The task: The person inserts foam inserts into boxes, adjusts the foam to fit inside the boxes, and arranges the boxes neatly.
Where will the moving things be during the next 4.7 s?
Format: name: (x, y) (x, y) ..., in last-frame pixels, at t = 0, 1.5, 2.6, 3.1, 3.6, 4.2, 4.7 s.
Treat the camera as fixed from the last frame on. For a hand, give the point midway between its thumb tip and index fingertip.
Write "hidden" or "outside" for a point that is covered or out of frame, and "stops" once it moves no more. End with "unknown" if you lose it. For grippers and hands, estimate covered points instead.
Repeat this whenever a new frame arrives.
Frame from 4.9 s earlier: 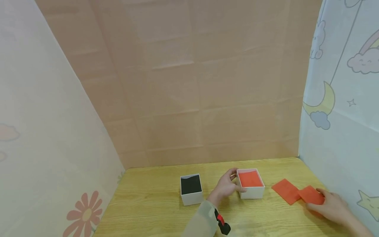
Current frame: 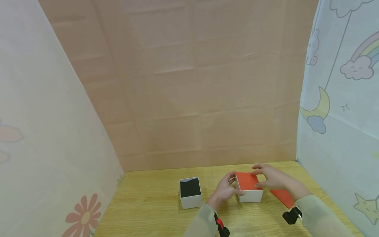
right hand: (257, 184) (254, 185) (246, 185) (256, 185) (257, 185) (257, 185) (265, 179)

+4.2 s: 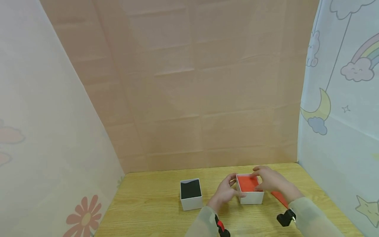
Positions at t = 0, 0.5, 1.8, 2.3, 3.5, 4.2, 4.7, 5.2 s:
red foam square: (280, 198) (280, 198) (285, 194) (285, 194) (285, 194) (275, 184) (262, 179) hidden
right hand: (257, 187) (265, 180) (294, 198) (293, 200) (291, 198) (281, 187) (265, 184) unknown

